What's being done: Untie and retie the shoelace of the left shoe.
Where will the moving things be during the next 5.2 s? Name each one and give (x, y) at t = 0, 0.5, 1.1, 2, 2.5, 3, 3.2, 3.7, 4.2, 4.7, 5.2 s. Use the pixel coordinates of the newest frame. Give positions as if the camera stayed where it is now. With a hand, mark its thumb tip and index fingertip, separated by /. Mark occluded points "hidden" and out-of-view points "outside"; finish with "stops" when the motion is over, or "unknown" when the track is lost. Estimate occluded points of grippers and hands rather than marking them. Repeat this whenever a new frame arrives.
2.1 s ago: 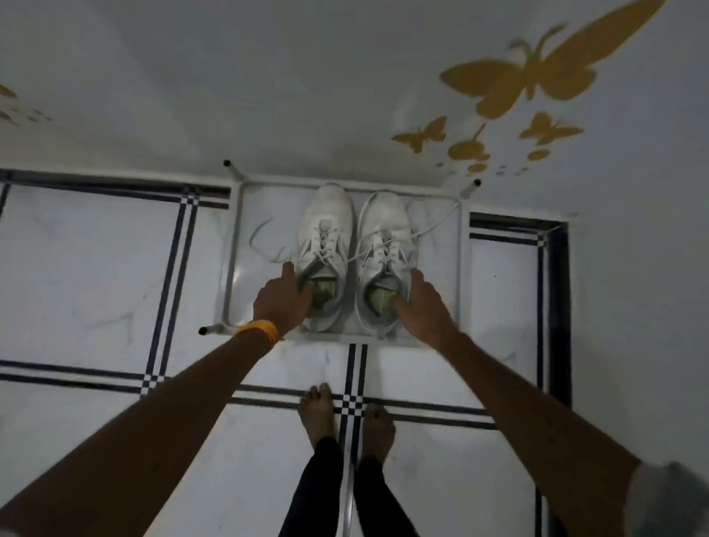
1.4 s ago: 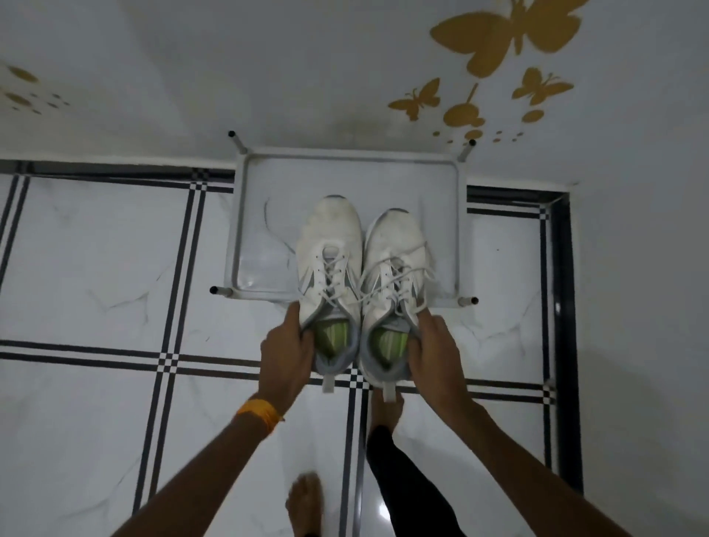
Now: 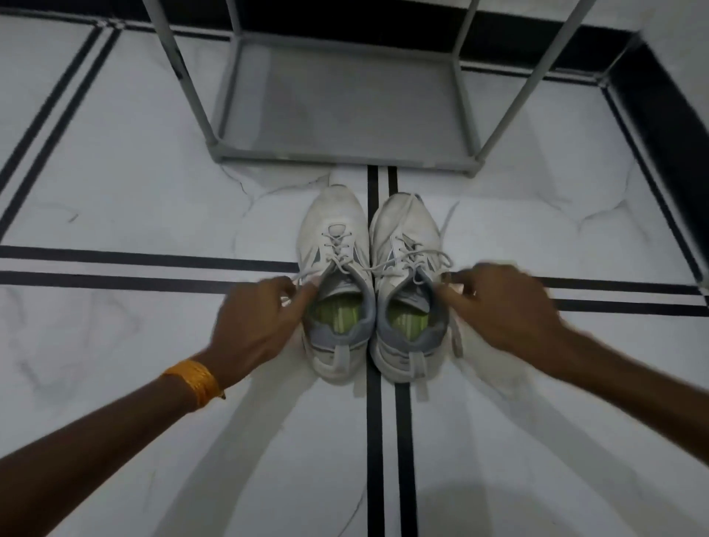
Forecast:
white sneaker (left foot): (336, 285) (336, 291) (337, 295) (336, 320) (340, 326) (339, 324) (338, 328) (339, 321) (340, 315) (339, 321) (336, 311)
white sneaker (right foot): (408, 288) (414, 307) stops
left hand: (315, 275)/(299, 300) (319, 263)/(316, 269) (338, 279)/(320, 277) (330, 200)/(291, 243) (392, 225)/(373, 213) (380, 173)/(382, 194) (353, 180)/(359, 178) (351, 182)/(358, 133) (393, 196)/(362, 178) (345, 144)/(349, 199) (278, 182)/(262, 204)
right hand: (435, 279)/(448, 289) (374, 269)/(369, 274) (350, 280)/(386, 280) (412, 199)/(459, 210) (395, 160)/(437, 179) (364, 209)/(382, 201) (400, 112)/(412, 150) (452, 7)/(450, 24) (421, 89)/(428, 97) (353, 156)/(358, 168) (422, 193)/(438, 200)

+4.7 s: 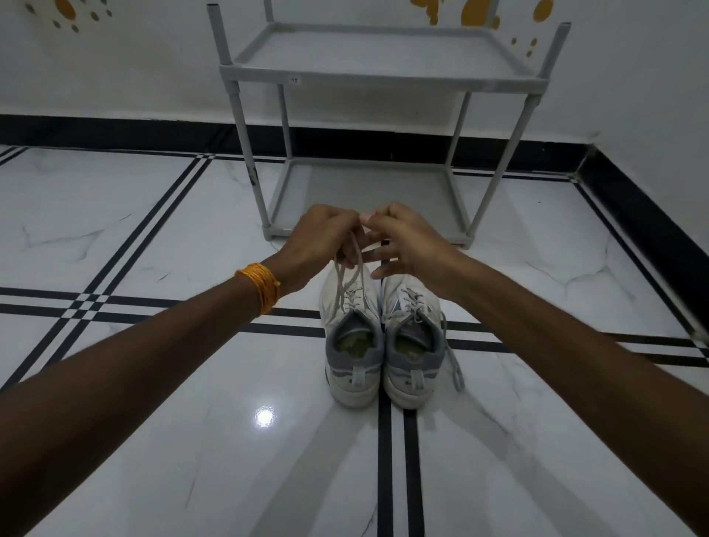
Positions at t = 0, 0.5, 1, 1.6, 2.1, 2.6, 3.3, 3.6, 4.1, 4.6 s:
white sneaker (left foot): (352, 330) (351, 330) (351, 330) (354, 330) (353, 337) (348, 346) stops
left hand: (357, 213)/(360, 247) (315, 239)/(303, 255) (292, 292)/(290, 295) (328, 322)/(332, 315) (323, 323)/(326, 324) (330, 273)/(341, 289) (358, 302)/(353, 297) (360, 300)/(346, 292) (360, 304)/(352, 302) (351, 294)/(353, 296)
right hand: (361, 218)/(365, 227) (410, 245)/(421, 249) (445, 295)/(449, 288) (394, 316)/(393, 321) (387, 327)/(387, 328) (372, 276)/(363, 280) (365, 301)/(374, 294) (359, 303)/(364, 293) (363, 302)/(353, 300) (362, 296)/(362, 304)

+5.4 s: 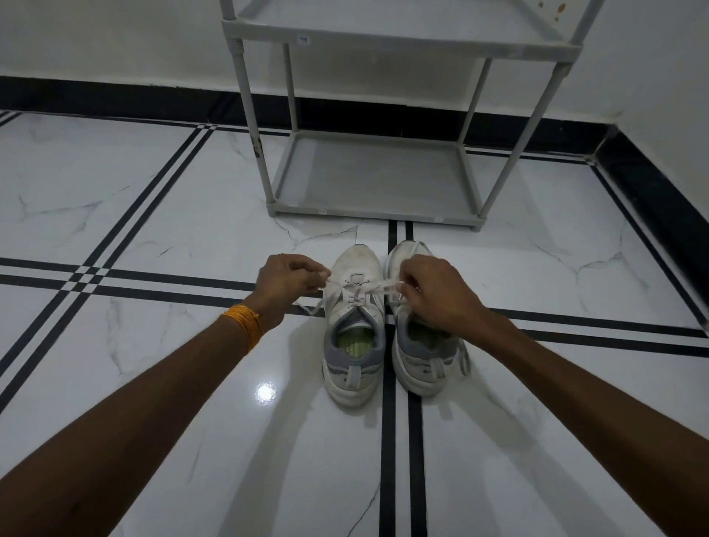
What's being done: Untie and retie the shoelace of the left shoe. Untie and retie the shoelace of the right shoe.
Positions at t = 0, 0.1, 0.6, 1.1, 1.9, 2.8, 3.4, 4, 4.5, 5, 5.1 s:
white sneaker (left foot): (354, 324) (355, 320) (355, 321) (356, 320) (359, 320) (352, 324) (313, 317) stops
left hand: (323, 278)/(325, 274) (312, 292)/(313, 290) (311, 293)/(307, 294) (287, 306)/(288, 310) (347, 295)/(351, 289) (311, 328)/(328, 307) (375, 285)/(380, 269) (422, 305)/(411, 305) (414, 311)/(401, 318) (424, 320)/(409, 316) (422, 316)/(408, 315)
right hand: (397, 283)/(408, 289) (417, 302)/(423, 307) (416, 295)/(418, 302) (427, 310)/(418, 295) (388, 318)/(384, 310) (389, 317)/(381, 309) (450, 299)/(444, 292) (441, 307)/(448, 313) (434, 317)/(464, 324) stops

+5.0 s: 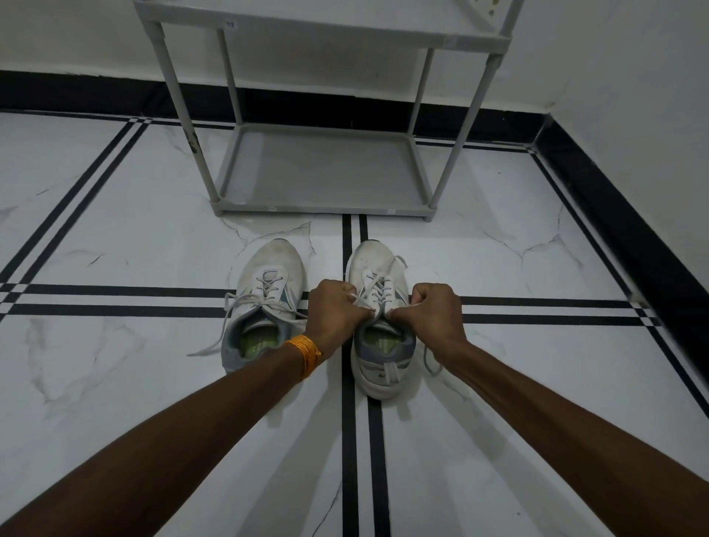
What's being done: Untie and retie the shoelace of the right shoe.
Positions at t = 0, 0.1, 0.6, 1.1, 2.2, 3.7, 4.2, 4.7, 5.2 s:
white sneaker (right foot): (379, 319) (380, 320) (359, 336) (359, 333) (361, 334) (360, 333) (354, 330) (350, 335) (350, 337)
left hand: (378, 314)/(363, 311) (376, 310)/(362, 311) (401, 270)/(364, 281) (397, 227)/(381, 253) (379, 248)/(373, 258) (349, 307)/(346, 308) (331, 317)/(349, 300) (325, 314)/(319, 315) (347, 286)/(356, 291)
right hand: (388, 315)/(414, 315) (387, 312)/(413, 313) (381, 231)/(407, 250) (404, 241)/(396, 208) (376, 240)/(374, 255) (376, 317)/(381, 322) (374, 323)/(378, 311) (371, 311)/(381, 331) (370, 288)/(360, 286)

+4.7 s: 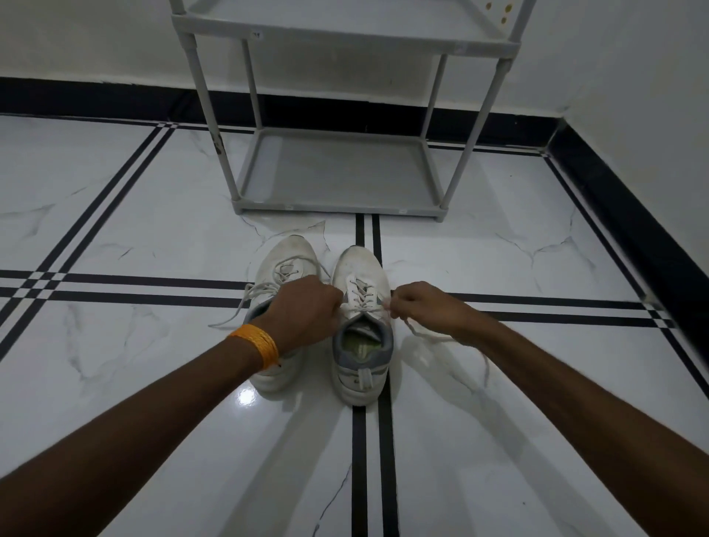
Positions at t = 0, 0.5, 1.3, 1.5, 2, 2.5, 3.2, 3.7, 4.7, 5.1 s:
left hand: (338, 304)/(332, 305) (359, 277)/(367, 283) (371, 299)/(364, 293) (372, 300)/(364, 284) (362, 294)/(360, 292) (367, 290)/(363, 288) (365, 291)/(369, 297) (363, 282)/(359, 290) (323, 301)/(320, 300) (320, 288)/(314, 287)
right hand: (382, 302)/(391, 321) (381, 280)/(371, 278) (376, 294)/(379, 285) (371, 298)/(377, 288) (368, 295)/(362, 283) (367, 300)/(369, 294) (381, 294)/(378, 282) (371, 290)/(380, 292) (418, 311)/(420, 311) (417, 323)/(421, 333)

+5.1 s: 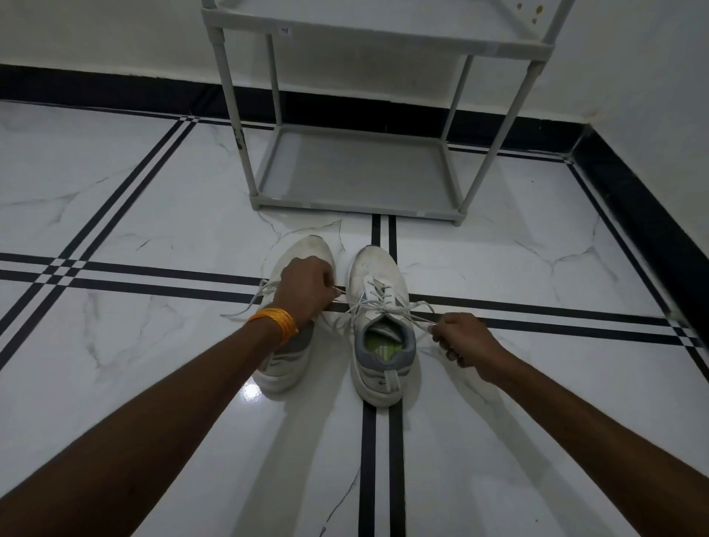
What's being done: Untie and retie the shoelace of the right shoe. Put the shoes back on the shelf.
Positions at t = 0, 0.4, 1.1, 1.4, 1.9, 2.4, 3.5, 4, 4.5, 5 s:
white sneaker (left foot): (292, 313) (292, 313) (292, 313) (292, 313) (292, 313) (292, 313) (313, 300) (336, 161) hidden outside
white sneaker (right foot): (380, 326) (380, 323) (380, 321) (379, 322) (380, 322) (379, 318) (373, 310) (415, 226) outside outside
left hand: (336, 287)/(329, 287) (326, 290)/(327, 289) (379, 305)/(391, 296) (376, 305)/(380, 304) (372, 315)/(371, 308) (355, 301)/(360, 295) (291, 300)/(289, 292) (309, 227)/(304, 205) outside outside
right hand: (433, 328)/(437, 339) (449, 322)/(449, 322) (402, 310)/(402, 296) (400, 319)/(406, 322) (411, 343)/(410, 321) (408, 327)/(412, 312) (397, 311)/(401, 314) (450, 242)/(446, 243) outside outside

